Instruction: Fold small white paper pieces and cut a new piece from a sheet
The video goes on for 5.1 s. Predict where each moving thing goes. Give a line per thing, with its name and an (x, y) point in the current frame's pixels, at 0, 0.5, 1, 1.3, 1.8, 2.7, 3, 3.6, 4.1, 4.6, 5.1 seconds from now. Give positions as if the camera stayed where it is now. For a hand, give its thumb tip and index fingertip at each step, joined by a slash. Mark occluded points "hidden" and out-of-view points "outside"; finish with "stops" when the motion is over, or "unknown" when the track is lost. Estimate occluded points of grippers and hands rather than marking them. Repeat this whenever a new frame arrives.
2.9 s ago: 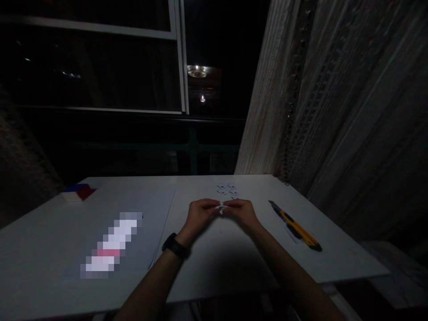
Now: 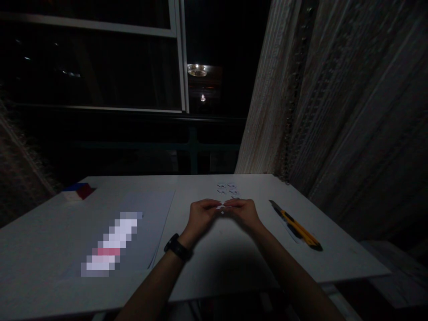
right hand: (224, 209)/(224, 207) (223, 209)/(224, 206) (222, 208)/(224, 206) (222, 205)/(223, 205) (223, 205)/(223, 204) (221, 207)/(222, 205) (222, 206)/(223, 205) (221, 207)/(222, 204) (223, 206)/(225, 203) (225, 204)/(228, 205) (224, 204)/(228, 199)

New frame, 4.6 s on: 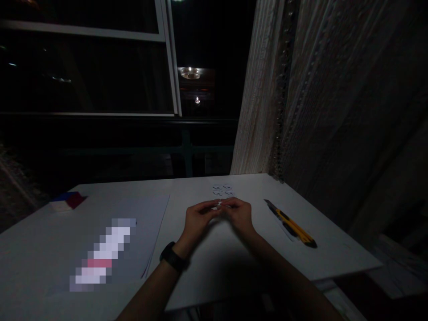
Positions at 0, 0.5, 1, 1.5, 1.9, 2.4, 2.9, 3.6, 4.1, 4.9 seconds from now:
small folded white paper piece: (219, 205) (222, 204) (222, 205) (221, 205) (221, 205) (222, 208) (218, 207) (214, 213) (212, 209) (216, 216)
left hand: (222, 211)/(219, 202) (218, 206)/(218, 204) (216, 205)/(216, 204) (214, 206)/(217, 206) (219, 206)/(220, 205) (223, 209)/(223, 210) (214, 206)/(216, 203) (211, 207)/(213, 211) (210, 205)/(211, 211) (212, 208)/(212, 216)

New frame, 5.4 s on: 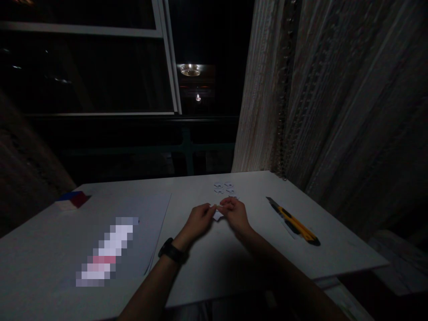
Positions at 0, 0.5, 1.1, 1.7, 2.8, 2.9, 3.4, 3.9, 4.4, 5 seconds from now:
small folded white paper piece: (217, 215) (217, 214) (218, 209) (219, 209) (216, 206) (216, 208) (216, 210) (212, 212) (210, 215) (211, 220)
left hand: (216, 207)/(213, 216) (215, 206)/(211, 216) (215, 211)/(216, 219) (215, 206)/(217, 210) (213, 202)/(212, 213) (215, 204)/(213, 215) (214, 205)/(214, 214) (215, 202)/(214, 206) stops
right hand: (217, 206)/(222, 205) (218, 208)/(222, 204) (215, 218)/(215, 208) (217, 212)/(216, 206) (220, 205)/(220, 210) (219, 204)/(221, 213) (217, 205)/(220, 211) (214, 209)/(219, 213) (209, 215)/(215, 217) (209, 216)/(217, 222)

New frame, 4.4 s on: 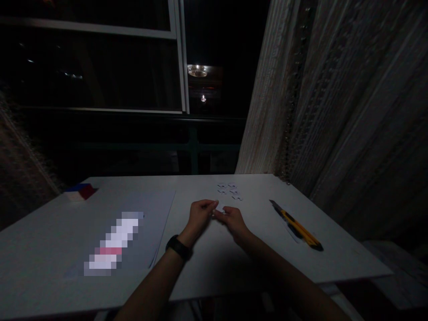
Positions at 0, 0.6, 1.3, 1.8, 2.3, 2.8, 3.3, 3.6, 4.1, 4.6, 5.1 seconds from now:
dark pen: (281, 214) (281, 214) (281, 214) (281, 214) (281, 214) (280, 212) (279, 211) (274, 208) (239, 190) (226, 194) (226, 194)
left hand: (218, 203)/(217, 205) (221, 207)/(219, 208) (220, 208)/(219, 203) (219, 206)/(216, 202) (215, 206)/(215, 209) (219, 224)/(219, 219) (224, 246)/(222, 230) (223, 246)/(222, 231) (222, 246)/(226, 230) (233, 246)/(233, 232) (233, 245)/(232, 232)
right hand: (213, 214)/(218, 216) (213, 215)/(220, 222) (212, 217)/(218, 226) (210, 219)/(216, 224) (218, 218)/(219, 222) (257, 198)/(257, 203) (284, 219)/(281, 215) (274, 217)/(273, 215) (237, 195)/(235, 188) (218, 198)/(220, 203) (217, 200)/(220, 206)

